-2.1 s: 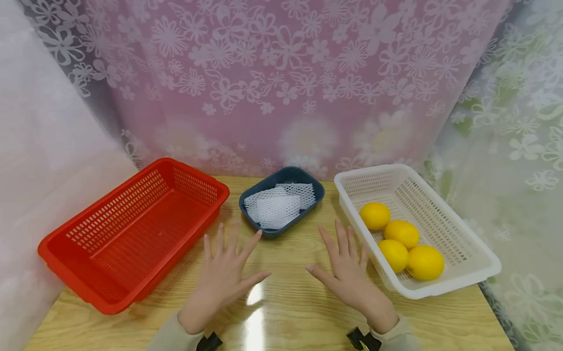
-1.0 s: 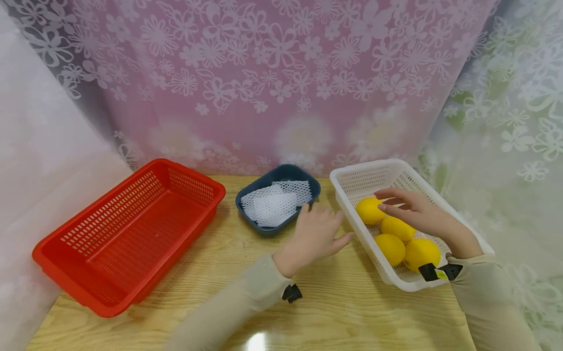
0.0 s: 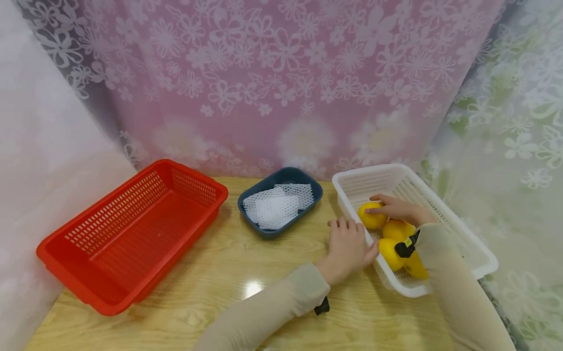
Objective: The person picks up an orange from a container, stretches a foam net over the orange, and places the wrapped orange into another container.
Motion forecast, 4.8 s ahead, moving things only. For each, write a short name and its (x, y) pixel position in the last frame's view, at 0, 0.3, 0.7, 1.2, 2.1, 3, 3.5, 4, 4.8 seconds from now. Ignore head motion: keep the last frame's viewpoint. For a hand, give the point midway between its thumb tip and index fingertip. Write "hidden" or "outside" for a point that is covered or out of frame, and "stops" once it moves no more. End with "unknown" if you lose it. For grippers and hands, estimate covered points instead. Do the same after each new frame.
yellow orange: (372, 215) (372, 215) (372, 216) (369, 215) (373, 210) (380, 195) (357, 207) (316, 244) (291, 268)
left hand: (371, 236) (371, 236) (371, 237) (371, 237) (371, 237) (363, 235) (337, 234) (296, 238) (291, 256)
right hand: (373, 205) (372, 211) (371, 213) (367, 213) (369, 208) (375, 195) (353, 209) (316, 248) (298, 265)

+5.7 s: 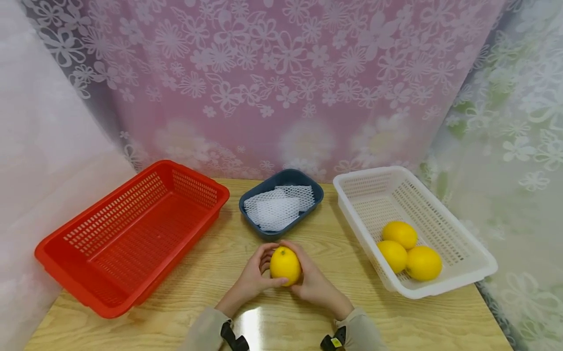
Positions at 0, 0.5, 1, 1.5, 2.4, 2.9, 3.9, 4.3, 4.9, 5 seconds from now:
white foam net sleeve: (278, 213) (278, 213) (278, 213) (278, 213) (276, 213) (277, 213) (278, 197) (286, 215) (286, 223) (285, 226)
left hand: (288, 260) (290, 265) (292, 266) (294, 267) stops
right hand: (291, 265) (290, 266) (297, 259) (307, 232) (287, 204) (291, 203) (299, 209) (303, 224) (302, 230) (300, 231)

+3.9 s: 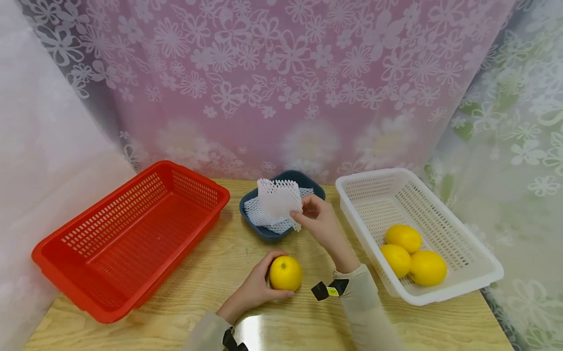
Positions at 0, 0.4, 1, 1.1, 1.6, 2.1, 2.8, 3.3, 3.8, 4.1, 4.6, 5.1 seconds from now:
white foam net sleeve: (279, 200) (287, 218) (287, 227) (286, 230) (270, 237) (261, 256) (268, 248) (290, 255) (288, 264) (283, 268) (289, 267) (297, 276)
left hand: (297, 272) (298, 274) (297, 275) (297, 274) (281, 254) unknown
right hand: (301, 212) (305, 227) (303, 234) (301, 234) (293, 244) (284, 256) (284, 257) unknown

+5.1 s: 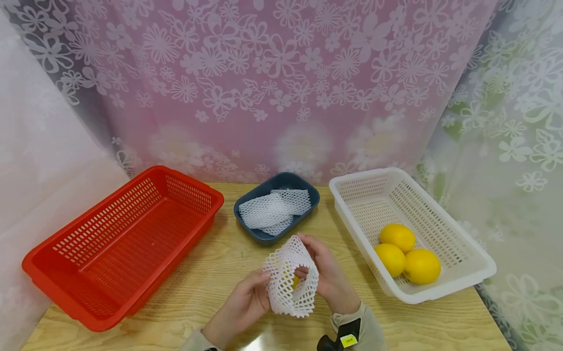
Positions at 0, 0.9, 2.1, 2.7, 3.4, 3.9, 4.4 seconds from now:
yellow orange: (284, 280) (284, 280) (284, 280) (282, 275) (282, 274) (281, 276) (269, 269)
white foam net sleeve: (290, 278) (283, 271) (280, 278) (281, 277) (283, 280) (282, 279) (272, 275)
left hand: (280, 270) (267, 252) (274, 260) (270, 258) (286, 269) (292, 276) (279, 267)
right hand: (305, 240) (303, 247) (299, 261) (301, 258) (301, 258) (298, 260) (285, 259)

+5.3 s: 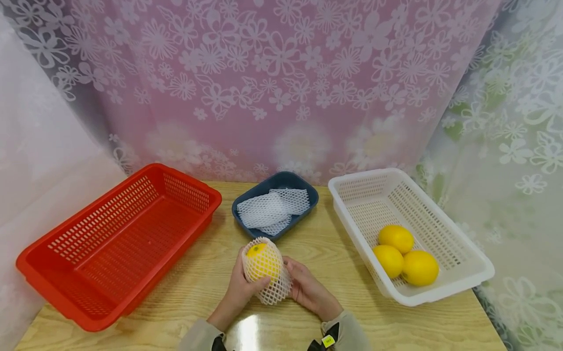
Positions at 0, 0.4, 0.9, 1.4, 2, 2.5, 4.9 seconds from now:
yellow orange: (262, 265) (251, 262) (258, 267) (266, 274) (269, 271) (270, 264) hidden
white foam net sleeve: (267, 271) (255, 265) (261, 271) (268, 278) (270, 276) (271, 268) hidden
left hand: (270, 259) (255, 253) (265, 257) (273, 263) (271, 256) (266, 255) unknown
right hand: (286, 259) (296, 257) (291, 261) (286, 263) (288, 263) (291, 260) (241, 233)

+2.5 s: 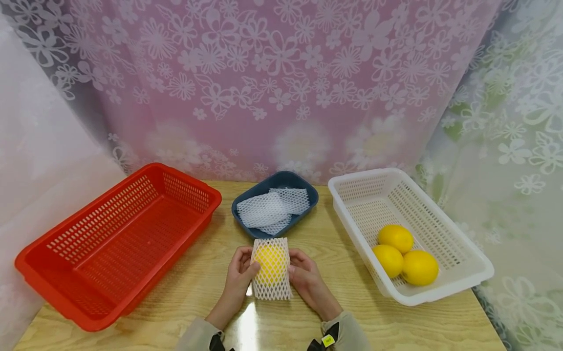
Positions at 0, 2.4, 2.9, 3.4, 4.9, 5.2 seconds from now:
yellow orange: (270, 264) hidden hidden hidden (154, 204) (154, 205)
white foam net sleeve: (271, 268) hidden hidden hidden (153, 214) (152, 213)
right hand: (291, 260) (241, 232) (217, 220) (207, 223) stops

